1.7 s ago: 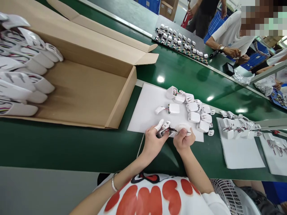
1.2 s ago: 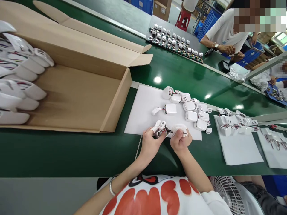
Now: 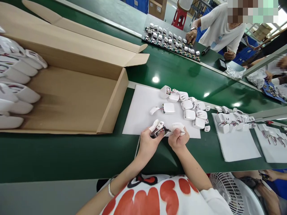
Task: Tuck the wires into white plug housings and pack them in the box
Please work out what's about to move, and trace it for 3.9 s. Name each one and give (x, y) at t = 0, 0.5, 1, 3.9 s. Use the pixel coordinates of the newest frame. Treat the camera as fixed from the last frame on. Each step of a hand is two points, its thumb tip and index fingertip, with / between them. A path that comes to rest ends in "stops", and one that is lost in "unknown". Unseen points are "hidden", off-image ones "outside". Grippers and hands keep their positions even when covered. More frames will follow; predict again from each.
white plug housing with wires: (157, 131) (158, 131) (158, 130) outside
left hand: (163, 131)/(161, 128) (163, 131)/(160, 128) (163, 131)/(160, 127) (46, 76)/(38, 71)
right hand: (176, 129)/(170, 128) (173, 127)/(167, 126) (177, 129)/(171, 128) (177, 114)/(178, 124)

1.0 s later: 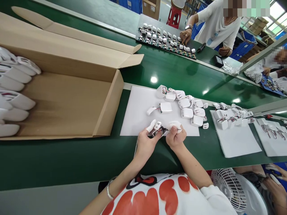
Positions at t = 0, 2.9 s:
white plug housing with wires: (156, 130) outside
black tweezers: (171, 130) (177, 131)
left hand: (161, 131)/(158, 127) (40, 82)/(32, 77)
right hand: (174, 127)/(168, 127) (175, 113)/(176, 123)

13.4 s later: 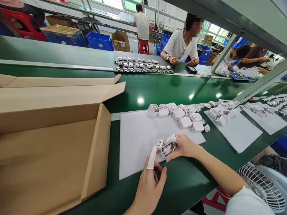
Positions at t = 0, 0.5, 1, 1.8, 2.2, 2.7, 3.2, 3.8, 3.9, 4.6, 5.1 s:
white plug housing with wires: (169, 149) (166, 149) (166, 151) (169, 151) (170, 155) stops
black tweezers: (195, 155) (195, 155) (195, 155) (195, 155) (192, 147) (193, 133) (186, 144) (191, 143) (204, 139) (181, 145) (181, 148)
left hand: (163, 165)/(156, 148) (163, 169)/(160, 156) (160, 168)/(153, 150) (166, 160)/(164, 147) (169, 157)/(172, 145) (168, 158)/(174, 146) (168, 157)/(173, 144) (169, 156)/(172, 145) (169, 156)/(172, 144) (170, 155)/(172, 146) (170, 156)/(172, 148)
right hand: (168, 164)/(166, 145) (174, 159)/(165, 149) (172, 159)/(166, 149) (190, 156)/(199, 153) (188, 135)/(183, 140) (190, 134)/(188, 136) (178, 148)/(175, 145) (185, 143)/(182, 146) (195, 138)/(193, 137) (171, 148)/(174, 150) (172, 151)/(171, 150)

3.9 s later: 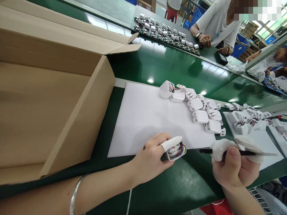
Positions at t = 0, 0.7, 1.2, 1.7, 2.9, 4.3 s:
black tweezers: (238, 153) (192, 146) (192, 150) (193, 149) hidden (215, 162)
left hand: (172, 153)/(182, 141) (174, 153)/(181, 144) (174, 154)/(180, 146) (173, 155)/(180, 151) (177, 160)/(177, 154) (173, 155)/(180, 152)
right hand: (220, 145)/(214, 142) (180, 145)/(180, 147) (180, 150)/(176, 147) (182, 145)/(176, 145) unknown

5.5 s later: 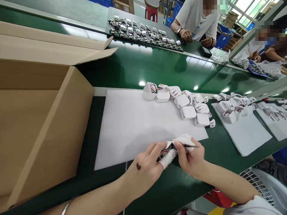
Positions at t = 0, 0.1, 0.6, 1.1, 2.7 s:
black tweezers: (185, 146) (184, 144) (184, 144) (199, 147) (196, 152)
left hand: (164, 154)/(170, 153) (164, 155)/(170, 153) (163, 155)/(170, 152) (165, 155)/(170, 142) (166, 159)/(174, 155)
right hand: (178, 142)/(173, 146) (178, 142)/(173, 146) (176, 142)/(173, 149) (196, 143)/(189, 151) (190, 149)/(183, 153)

